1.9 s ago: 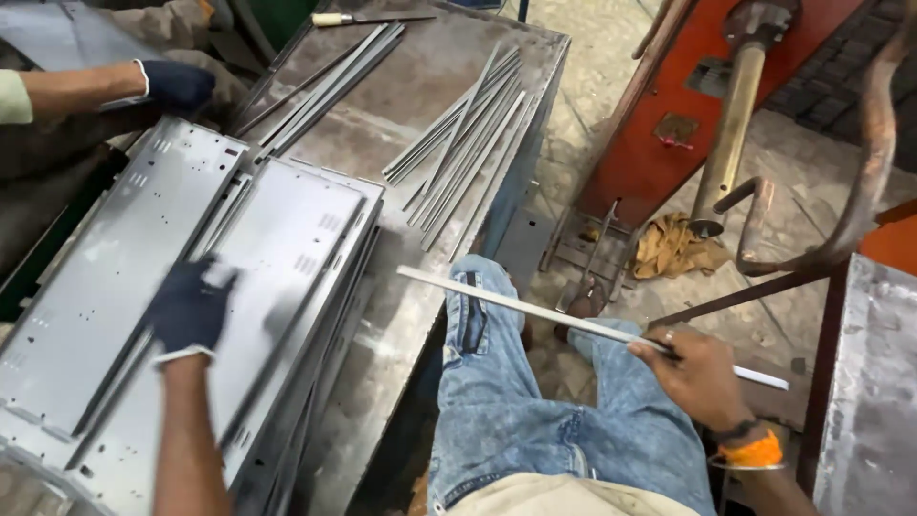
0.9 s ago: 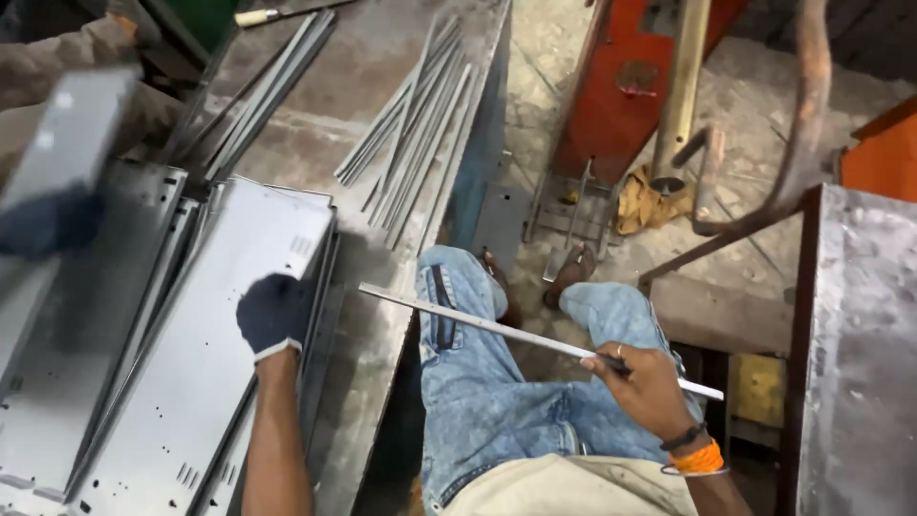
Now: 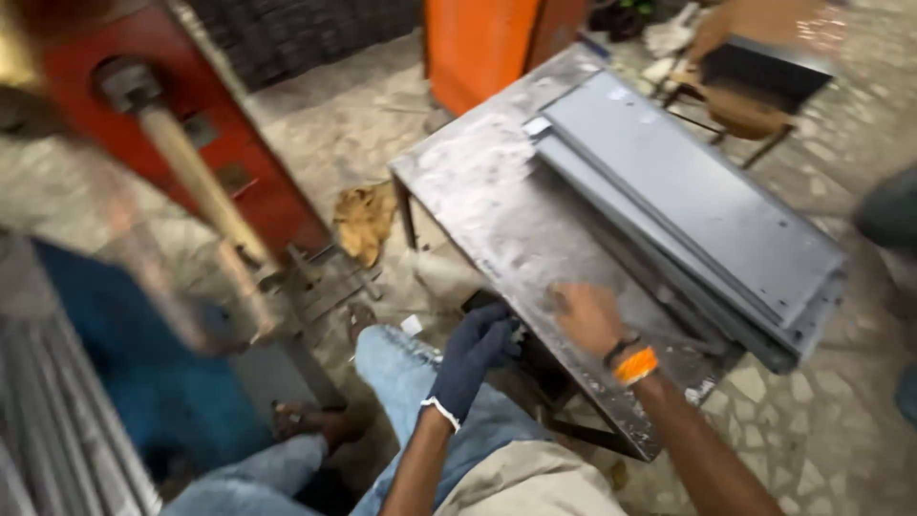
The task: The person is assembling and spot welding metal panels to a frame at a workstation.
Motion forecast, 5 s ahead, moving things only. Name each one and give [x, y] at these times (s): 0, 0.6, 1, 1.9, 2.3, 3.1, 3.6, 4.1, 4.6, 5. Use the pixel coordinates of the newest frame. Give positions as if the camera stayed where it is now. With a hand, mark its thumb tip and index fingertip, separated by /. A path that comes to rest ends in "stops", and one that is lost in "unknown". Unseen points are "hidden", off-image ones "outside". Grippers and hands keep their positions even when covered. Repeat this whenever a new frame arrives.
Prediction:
thin metal strip: [470, 343] [631, 217] [631, 191] [678, 163] [711, 166] [667, 169] [632, 215] [619, 219] [622, 207] [598, 213]
grey vented metal panel: [688, 193] [667, 165] [656, 175] [628, 176] [648, 203] [625, 183] [542, 239] [537, 236] [544, 221] [554, 228]
grey vented metal panel: hidden hidden hidden hidden [639, 246] [664, 204] stops
left hand: [498, 325]/[503, 318] [522, 284]/[527, 281] [512, 293]/[517, 290] [548, 276]/[552, 276] [534, 279]/[538, 282] [536, 285]/[543, 286] [523, 279]/[518, 270] [514, 260]/[515, 270] [514, 254]/[505, 274] [511, 248]/[521, 254]
right hand: [549, 305]/[548, 291] [585, 216]/[611, 196] [603, 200]/[612, 194] [664, 160]/[668, 155] [692, 167]/[694, 158] [642, 170]/[647, 149] [604, 199]/[608, 194] [592, 206]/[600, 202] [603, 190]/[610, 190] [587, 195]/[593, 192]

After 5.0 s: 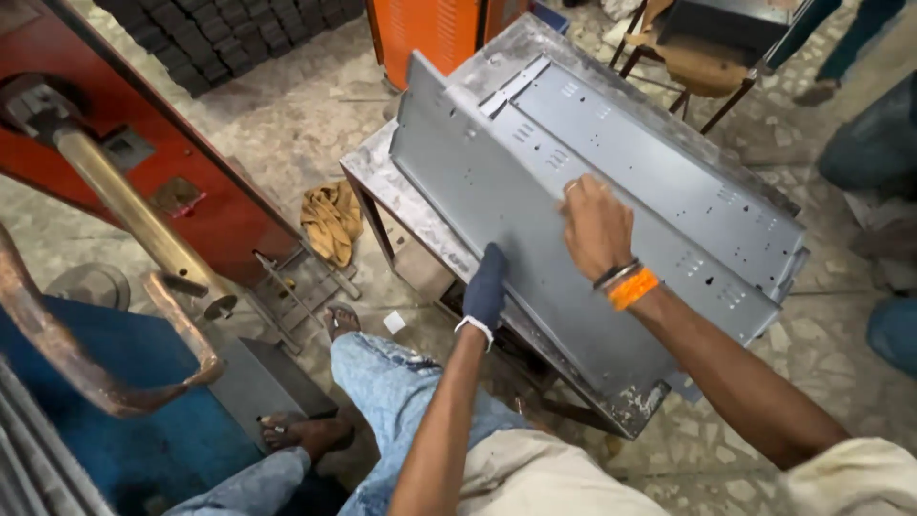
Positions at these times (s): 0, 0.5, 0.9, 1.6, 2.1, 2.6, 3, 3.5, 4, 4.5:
thin metal strip: [582, 218] [546, 232] [536, 214] [550, 253] [548, 228] [586, 227] [553, 246] [590, 189] [557, 231] [558, 190]
grey vented metal panel: [530, 251] [507, 260] [509, 261] [509, 254] [516, 262] [494, 282] [521, 261] [550, 231] [538, 262] [481, 292]
grey vented metal panel: hidden [531, 255] [550, 263] [552, 256] [562, 266] outside stops
left hand: [494, 256]/[507, 260] [522, 225]/[503, 235] [518, 230]/[501, 242] [511, 216]/[510, 223] [522, 223]/[517, 236] [490, 249]/[486, 254] [494, 237]/[503, 236] [516, 289]/[529, 278] [470, 277]/[501, 266] [380, 322]/[391, 288]
right hand: [566, 206]/[572, 201] [522, 237]/[522, 236] [516, 234]/[527, 219] [515, 239]/[522, 250] [527, 242]/[548, 231] [567, 223]/[581, 217] [526, 266]/[537, 246] [568, 209]/[595, 199] [549, 247]/[549, 213] [517, 234]/[523, 228]

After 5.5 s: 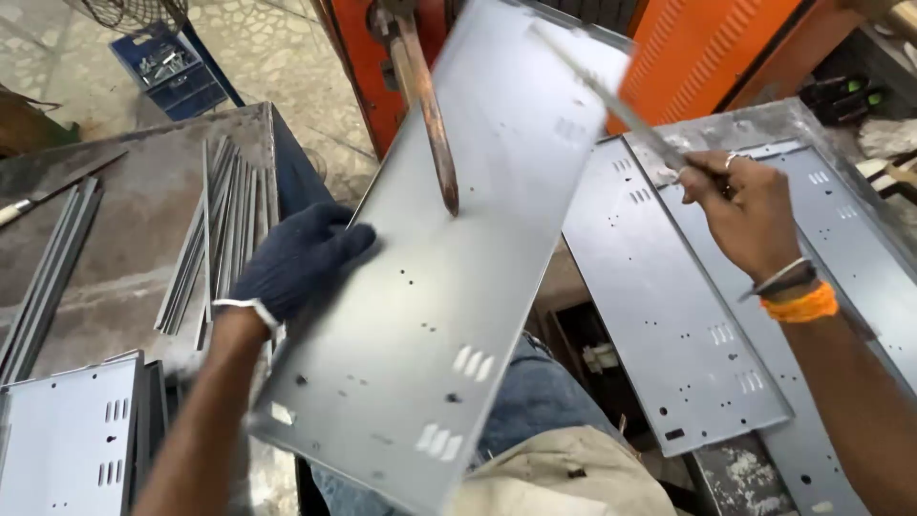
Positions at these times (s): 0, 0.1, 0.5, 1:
thin metal strip: [695, 172] [680, 171] [521, 172] [495, 145]
grey vented metal panel: [444, 251] [455, 249] [469, 242] [489, 248]
left hand: [370, 238]/[354, 220] [344, 243]/[329, 232] [299, 187]/[297, 167] [301, 199]/[299, 184]
right hand: [683, 171]/[679, 161] [671, 181]/[674, 157] [518, 180]/[508, 169] [501, 143]/[517, 140]

